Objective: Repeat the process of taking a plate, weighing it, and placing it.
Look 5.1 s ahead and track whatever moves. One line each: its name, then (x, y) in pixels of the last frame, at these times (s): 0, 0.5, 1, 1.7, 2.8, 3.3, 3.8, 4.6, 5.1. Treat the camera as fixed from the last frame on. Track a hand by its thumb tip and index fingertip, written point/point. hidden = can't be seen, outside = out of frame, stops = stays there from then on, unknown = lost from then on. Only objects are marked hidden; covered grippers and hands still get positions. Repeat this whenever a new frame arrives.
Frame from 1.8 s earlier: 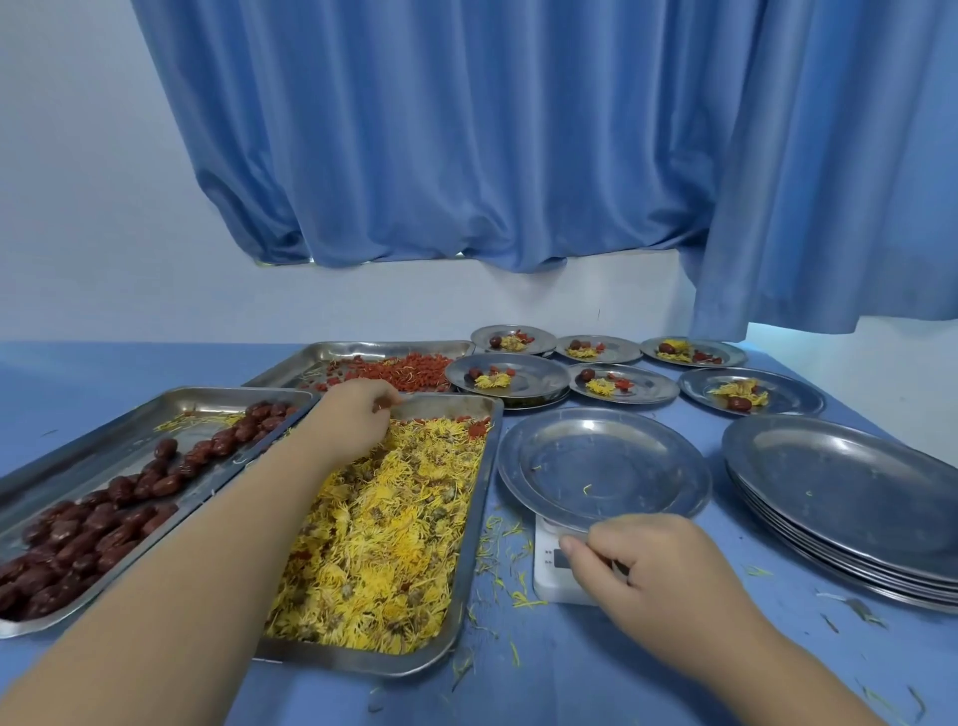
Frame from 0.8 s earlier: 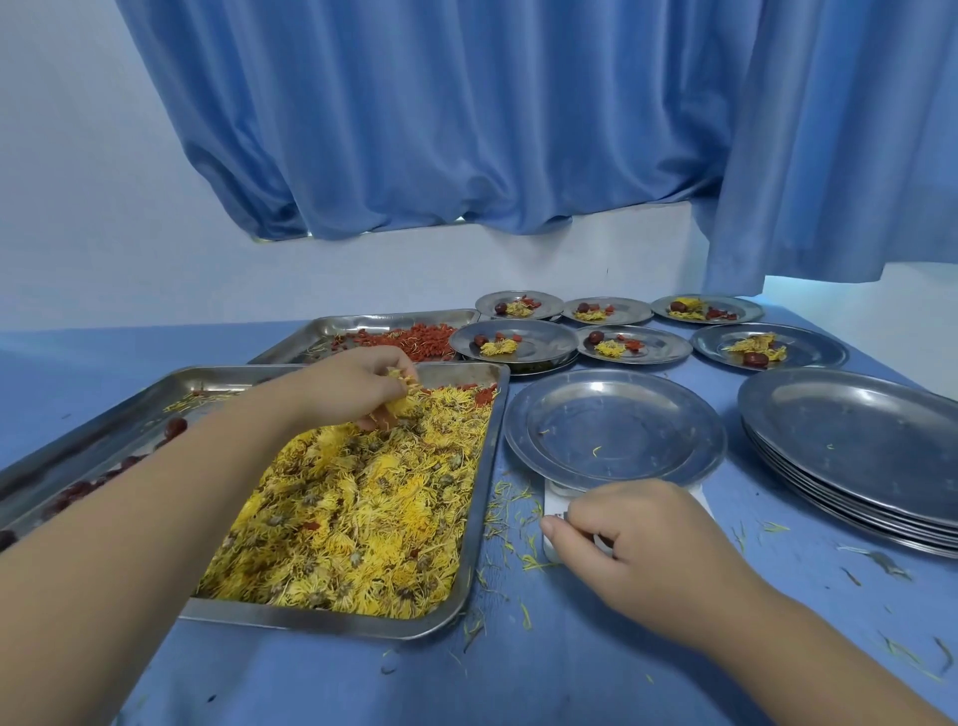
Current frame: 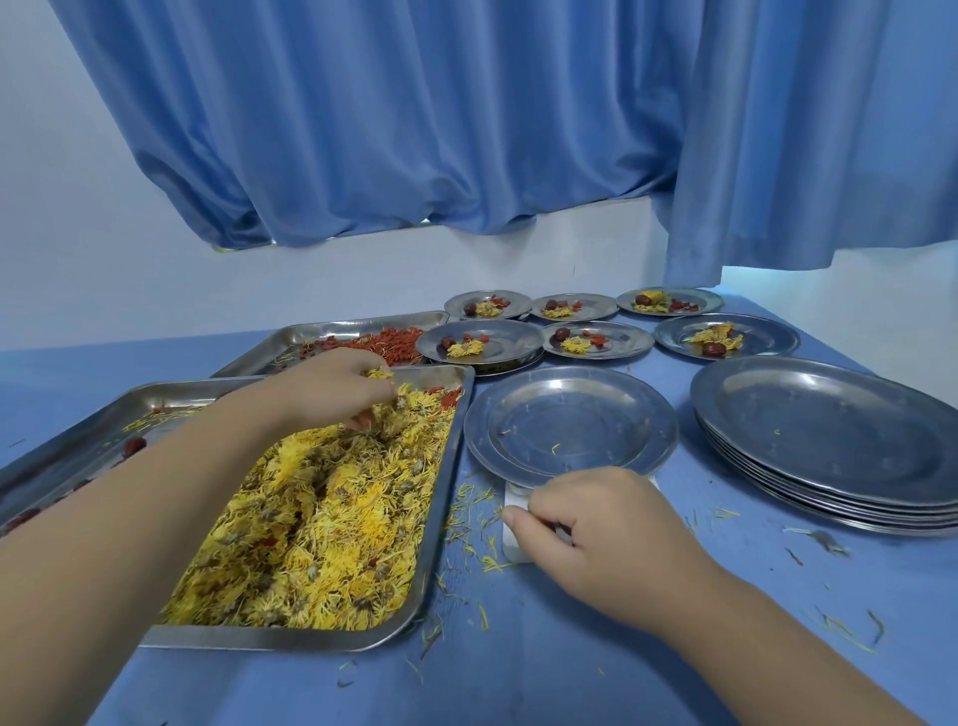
pinch of yellow chrysanthemum flowers: (380, 377) (377, 384) (374, 392) (367, 413) (554, 398) (550, 433) stops
left hand: (395, 385)/(394, 397) (409, 377)/(405, 398) (372, 384)/(376, 391) (368, 399)/(366, 404) (560, 409)/(562, 400) (546, 388)/(549, 375) (404, 410)/(419, 413) (146, 465)/(163, 464) (136, 493)/(154, 478)
right hand: (509, 511)/(587, 534) (529, 487)/(602, 520) (515, 499)/(591, 529) (495, 515)/(546, 552) (619, 395)/(618, 421) (594, 408)/(598, 436) (513, 445)/(560, 507) (393, 491)/(443, 537) (396, 493)/(442, 538)

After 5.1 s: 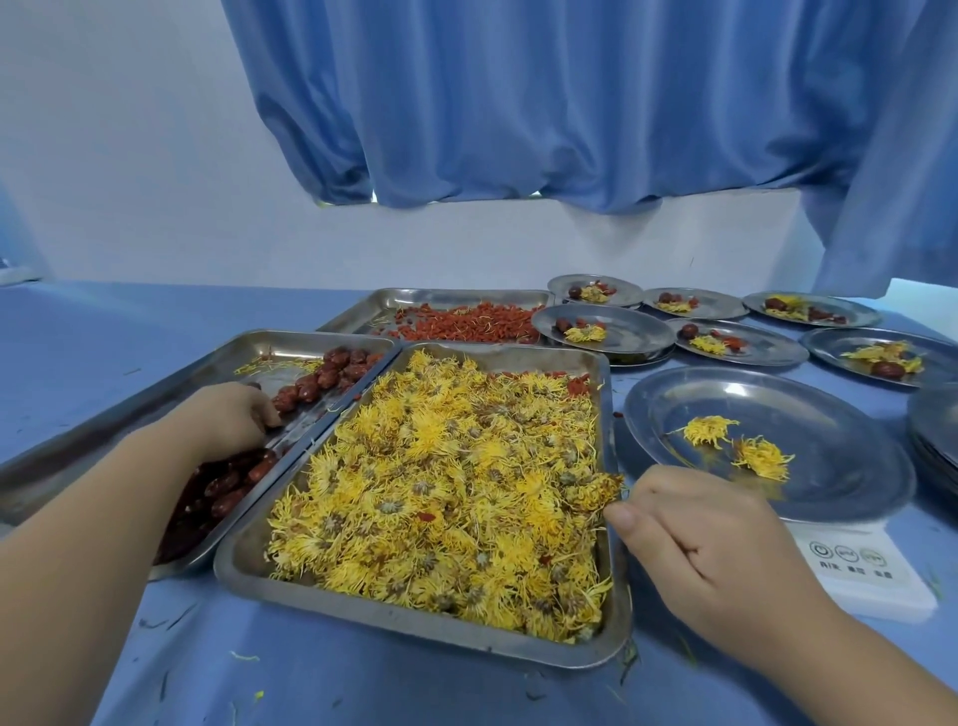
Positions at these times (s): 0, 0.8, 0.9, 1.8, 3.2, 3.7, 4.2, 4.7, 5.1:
dried red date: hidden (358, 375) (411, 367) (707, 451) stops
pinch of red goji berries: hidden hidden hidden hidden hidden hidden (496, 330) (490, 313) (596, 324)
left hand: (260, 439)/(276, 426) (376, 341)/(386, 354) (437, 332)/(448, 343) (724, 413)/(742, 410) (510, 338)/(514, 346) (504, 343)/(519, 352) (491, 324)/(502, 326) (501, 317)/(501, 313) (602, 321)/(606, 315)
right hand: (625, 494)/(646, 549) (637, 481)/(687, 542) (672, 464)/(728, 531) (890, 376)/(872, 458) (740, 340)/(714, 351) (754, 336)/(724, 344) (758, 330)/(734, 345) (757, 336)/(738, 351) (805, 306)/(774, 317)

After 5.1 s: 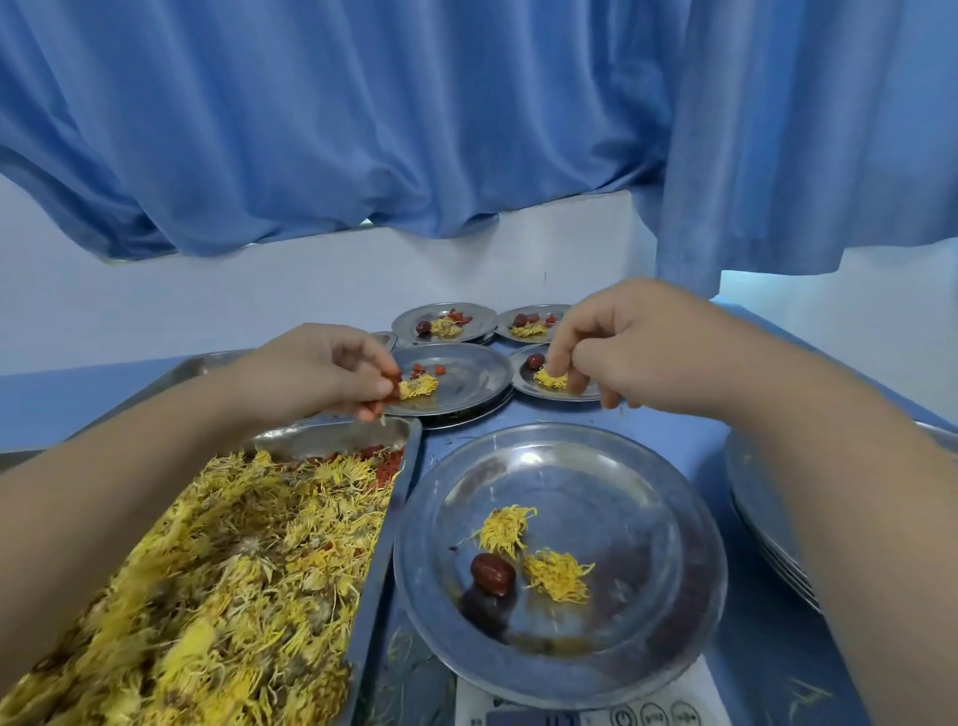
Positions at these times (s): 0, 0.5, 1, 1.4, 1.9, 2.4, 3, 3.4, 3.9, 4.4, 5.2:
round steel plate: (560, 563) (560, 563) (560, 563) (560, 563) (560, 563) (560, 563) (560, 563) (560, 563) (569, 531) (617, 287) (545, 304)
pinch of yellow chrysanthemum flowers: (531, 552) (531, 552) (531, 552) (531, 552) (531, 552) (531, 552) (531, 552) (531, 552) (543, 535) (601, 295) (536, 306)
dried red date: (493, 573) (493, 573) (493, 573) (493, 573) (493, 573) (493, 573) (493, 573) (493, 573) (503, 566) (563, 307) (520, 308)
pinch of red goji berries: (388, 391) (572, 471) (573, 511) (573, 512) (573, 512) (573, 512) (573, 512) (573, 512) (582, 495) (637, 288) (557, 308)
left hand: (384, 391)/(391, 381) (573, 480)/(610, 446) (576, 455)/(594, 445) (580, 457)/(574, 443) (576, 401)/(586, 431) (577, 429)/(591, 407) (442, 451)/(464, 440) (445, 454)/(472, 448) (422, 338)/(447, 328) (434, 287)/(445, 268) (411, 328)/(443, 299)
right hand: (586, 355)/(549, 377) (632, 329)/(593, 355) (638, 329)/(598, 353) (618, 356)/(614, 376) (671, 304)/(668, 343) (780, 581)/(785, 615) (682, 604)/(708, 620) (688, 596)/(707, 602) (714, 548)/(752, 560) (720, 308)/(737, 295) (569, 316)/(575, 305)

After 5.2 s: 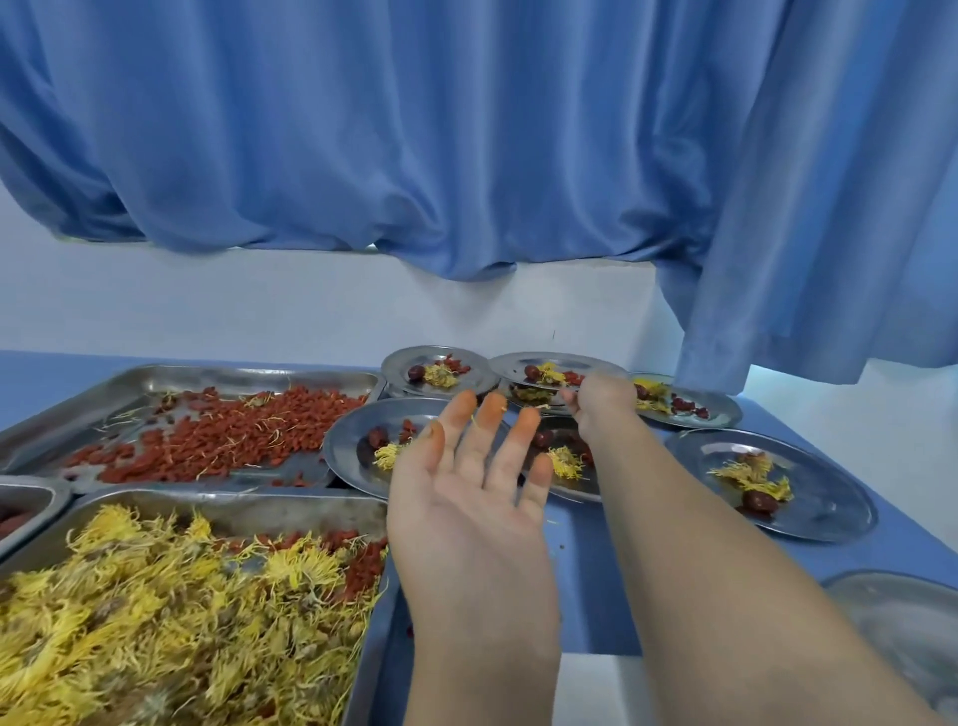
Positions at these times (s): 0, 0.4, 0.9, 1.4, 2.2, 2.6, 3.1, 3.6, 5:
round steel plate: (906, 636) (906, 636) (906, 636) (906, 636) (906, 636) (933, 657) outside (741, 594) (616, 719)
pinch of yellow chrysanthemum flowers: (549, 373) (545, 374) (546, 374) (548, 382) (550, 396) stops
pinch of red goji berries: (570, 377) (564, 382) hidden hidden (573, 400) stops
left hand: (435, 418)/(479, 383) (444, 422)/(491, 390) (471, 408)/(518, 369) (498, 341)/(560, 302) outside outside outside outside outside
right hand: (587, 391)/(592, 379) (583, 397)/(581, 386) (557, 387)/(557, 384) (629, 364)/(619, 363) outside outside outside outside outside

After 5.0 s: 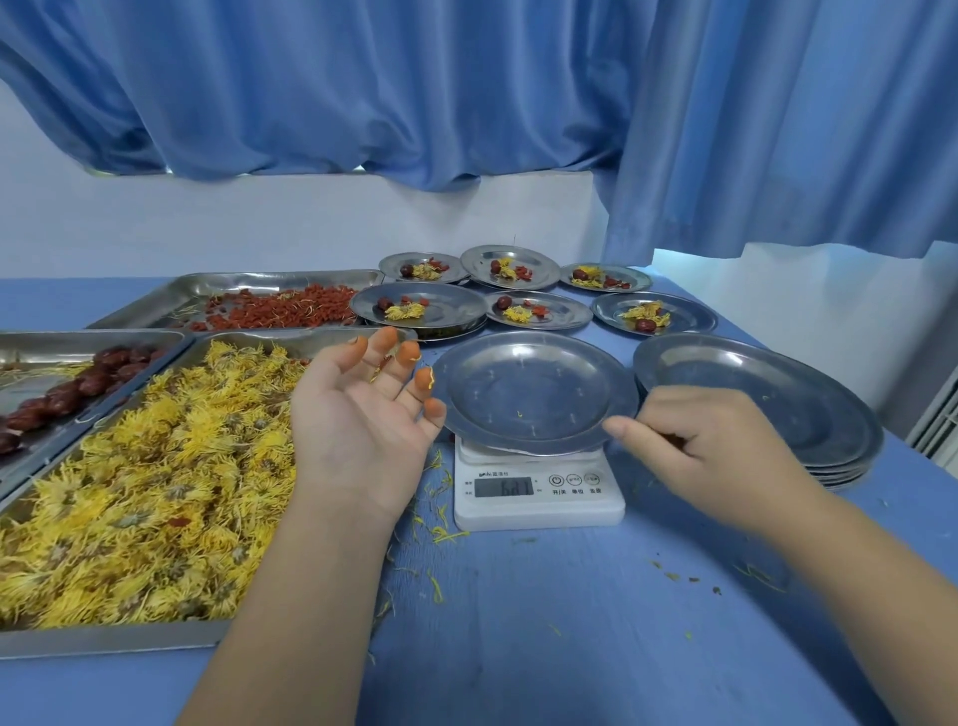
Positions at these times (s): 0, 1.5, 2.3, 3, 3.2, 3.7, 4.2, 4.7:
pale dried chrysanthemum flower: hidden hidden hidden hidden hidden (293, 376) (333, 404) (351, 394)
left hand: (379, 342)/(402, 336) (411, 353)/(434, 350) (361, 300)/(374, 299) (275, 381)/(290, 354) (279, 364)/(287, 355) (300, 335)/(286, 357) (287, 366)/(265, 385) (355, 415)/(371, 386)
right hand: (607, 417)/(672, 460) (573, 488)/(585, 485) (541, 447)/(599, 486) (518, 465)/(582, 492) (520, 464)/(581, 493) (518, 465)/(584, 492) (516, 466)/(571, 493) (513, 466)/(565, 495)

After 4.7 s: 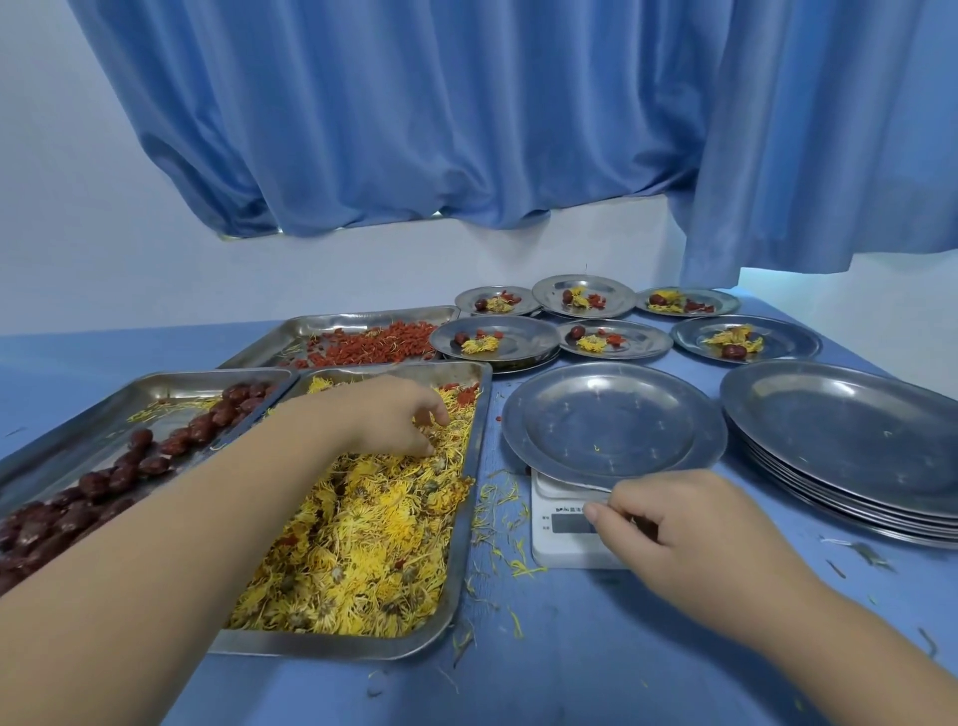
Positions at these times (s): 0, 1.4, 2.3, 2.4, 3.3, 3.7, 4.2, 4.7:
pale dried chrysanthemum flower: (431, 427) (583, 432) (572, 425) stops
dried red date: hidden hidden hidden hidden hidden (198, 425) (456, 388) (563, 448)
left hand: (435, 447)/(450, 419) (605, 417)/(613, 385) (376, 379)/(394, 379) (323, 382)/(343, 380) (163, 477)/(183, 454) (213, 404)/(214, 431) (488, 386)/(487, 399) (556, 437)/(566, 413)
right hand: (590, 503)/(647, 536) (589, 501)/(657, 535) (554, 479)/(607, 525) (516, 473)/(565, 523) (449, 529)/(463, 557) (456, 521)/(470, 547) (581, 418)/(576, 448) (641, 397)/(625, 415)

